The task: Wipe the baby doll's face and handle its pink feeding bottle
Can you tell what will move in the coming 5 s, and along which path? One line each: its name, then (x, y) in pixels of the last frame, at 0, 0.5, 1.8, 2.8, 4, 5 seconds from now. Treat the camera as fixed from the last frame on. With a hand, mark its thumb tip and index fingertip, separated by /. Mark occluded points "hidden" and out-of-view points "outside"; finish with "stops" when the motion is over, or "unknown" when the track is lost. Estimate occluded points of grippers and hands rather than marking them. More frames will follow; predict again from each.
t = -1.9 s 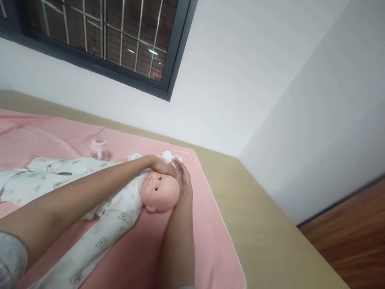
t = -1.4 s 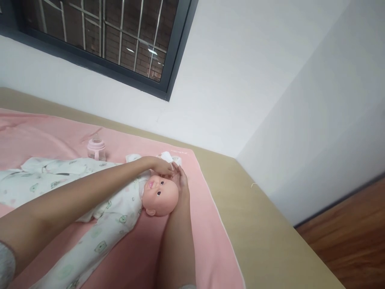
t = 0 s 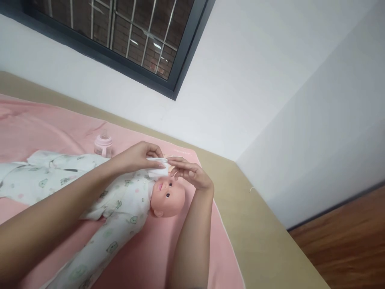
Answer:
white wipe: (159, 168) (147, 189) (154, 177) (157, 183) (151, 186) (157, 180)
left hand: (167, 166)/(162, 161) (156, 188)/(155, 192) (153, 180)/(157, 183) (160, 183)/(163, 185) (156, 184)/(159, 188) (156, 178)/(159, 181)
right hand: (188, 173)/(168, 165) (187, 168)/(177, 163) (178, 170)/(173, 165) (177, 171)/(173, 166) stops

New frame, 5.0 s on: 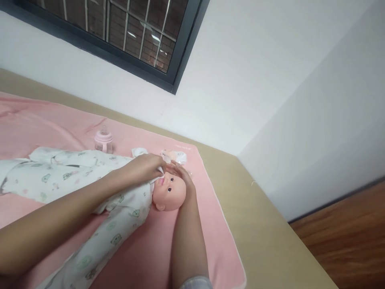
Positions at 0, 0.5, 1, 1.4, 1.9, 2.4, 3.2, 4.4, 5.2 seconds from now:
white wipe: (158, 175) (158, 175) (159, 179) (160, 178) (151, 183) (154, 178) (159, 176) (155, 161) (172, 153)
left hand: (157, 173)/(161, 176) (160, 173)/(164, 175) (161, 177)/(164, 181) (161, 173)/(164, 177) (154, 181)/(159, 184) (154, 176)/(159, 179) (161, 175)/(166, 179) (159, 156)/(163, 151) (121, 123)/(123, 122)
right hand: (176, 165)/(172, 161) (176, 165)/(172, 161) (175, 164)/(171, 161) (176, 165)/(172, 161) (175, 165)/(171, 162) (175, 166)/(172, 162) (175, 165)/(171, 162) (166, 163)/(159, 162) (175, 160)/(176, 153)

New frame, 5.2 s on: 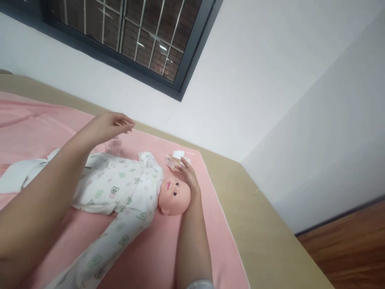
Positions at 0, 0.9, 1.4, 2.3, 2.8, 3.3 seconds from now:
pink feeding bottle: (113, 146) (113, 145) (115, 143) (144, 138) (162, 155) (164, 154)
clear bottle cap: (193, 179) (193, 179) (193, 179) (202, 152) (175, 147) (177, 145)
left hand: (132, 128)/(133, 127) (110, 146)/(111, 138) (117, 148)/(117, 143) (145, 145)/(148, 129) (162, 165)/(168, 143) (167, 164)/(169, 136)
right hand: (180, 165)/(180, 158) (187, 169)/(186, 161) (198, 171)/(201, 165) (199, 155)/(205, 145) (165, 156)/(175, 134) (158, 157)/(183, 130)

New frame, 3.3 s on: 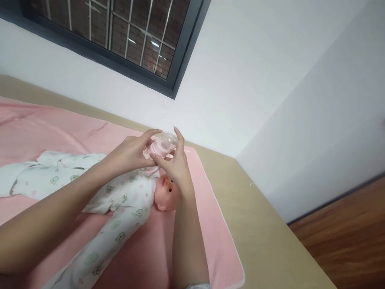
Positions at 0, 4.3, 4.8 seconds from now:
pink feeding bottle: (157, 151) (190, 169) (189, 170)
clear bottle cap: (169, 142) (197, 163) (196, 163)
right hand: (150, 154)/(175, 127) (197, 162)/(206, 155) (190, 167)/(201, 156)

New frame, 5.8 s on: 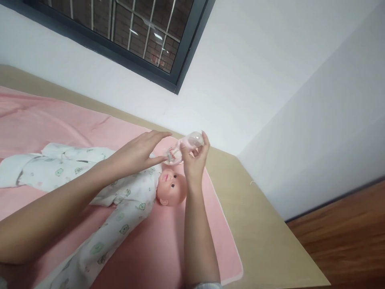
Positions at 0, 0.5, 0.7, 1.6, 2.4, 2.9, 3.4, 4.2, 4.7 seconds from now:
pink feeding bottle: (181, 150) (164, 150) (161, 148) (144, 138) (124, 135) (118, 137) stops
clear bottle cap: (195, 140) (174, 141) (172, 140) (207, 152) (191, 169) stops
left hand: (168, 157)/(172, 136) (158, 158)/(171, 135) (156, 159)/(168, 134) (146, 145)/(148, 132) (129, 139)/(123, 126) (123, 142)/(113, 131) (124, 146)/(114, 134) (122, 145)/(116, 133) (126, 141)/(110, 118)
right hand: (183, 145)/(203, 133) (161, 146)/(182, 131) (159, 148)/(180, 131) (200, 153)/(215, 147) (187, 174)/(195, 165) (188, 176)/(196, 167) (188, 173)/(197, 167) stops

